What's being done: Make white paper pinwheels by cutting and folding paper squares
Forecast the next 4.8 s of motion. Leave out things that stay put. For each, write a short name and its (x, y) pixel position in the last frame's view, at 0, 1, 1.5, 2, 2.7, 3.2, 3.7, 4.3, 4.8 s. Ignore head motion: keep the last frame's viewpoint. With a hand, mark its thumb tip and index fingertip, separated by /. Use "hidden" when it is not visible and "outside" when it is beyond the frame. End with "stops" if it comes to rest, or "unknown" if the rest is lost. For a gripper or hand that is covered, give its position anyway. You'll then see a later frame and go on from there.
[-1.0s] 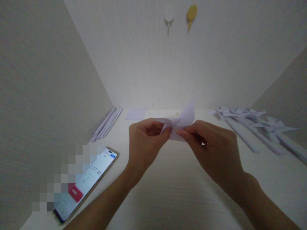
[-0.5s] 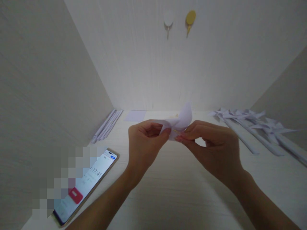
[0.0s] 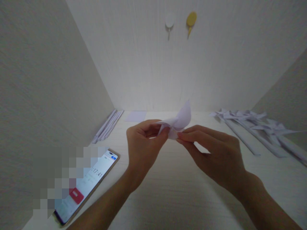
right hand: (182, 140)/(180, 142) (189, 135)/(184, 140) (190, 136)/(186, 143) (190, 136)/(184, 144) (188, 137)/(184, 143) (190, 135)/(185, 140) (189, 134)/(186, 139) (189, 134)/(187, 139) (191, 134)/(187, 139)

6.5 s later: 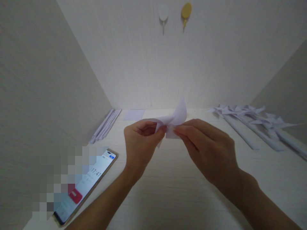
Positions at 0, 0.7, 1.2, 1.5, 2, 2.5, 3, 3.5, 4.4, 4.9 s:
left hand: (166, 127)/(165, 123) (169, 130)/(168, 128) (168, 130)/(167, 128) (168, 130)/(165, 127) (166, 128)/(163, 126) (166, 129)/(165, 128) (168, 129)/(167, 127) (170, 131)/(169, 128) (164, 128)/(163, 125) (165, 128)/(163, 124)
right hand: (179, 133)/(176, 136) (178, 131)/(182, 139) (178, 132)/(177, 139) (176, 136)/(176, 139) (177, 130)/(179, 135) (176, 132)/(180, 138) (176, 129)/(183, 136) (176, 133)/(184, 143) (183, 129)/(178, 135) (183, 130)/(180, 136)

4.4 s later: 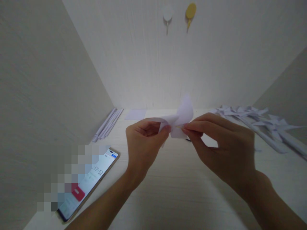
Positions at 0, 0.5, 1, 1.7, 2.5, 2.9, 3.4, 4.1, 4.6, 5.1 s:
left hand: (170, 127)/(169, 124) (171, 127)/(170, 123) (172, 127)/(171, 121) (172, 128)/(172, 122) (169, 125)/(168, 121) (169, 127)/(169, 123) (170, 126)/(169, 121) (171, 129)/(172, 123) (174, 130)/(176, 126) (174, 131)/(177, 128)
right hand: (190, 128)/(185, 134) (190, 129)/(187, 135) (189, 130)/(187, 136) (183, 133)/(186, 140) (186, 134)/(180, 134) (185, 128)/(184, 134) (185, 129)/(183, 135) (184, 132)/(185, 136) (187, 133)/(182, 136) (183, 132)/(184, 139)

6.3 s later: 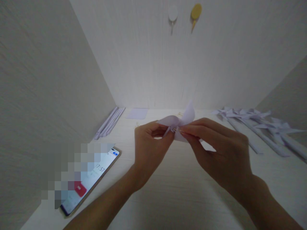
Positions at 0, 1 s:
white paper pinwheel: (178, 122) (179, 128)
right hand: (188, 132)/(182, 137) (190, 130)/(187, 133)

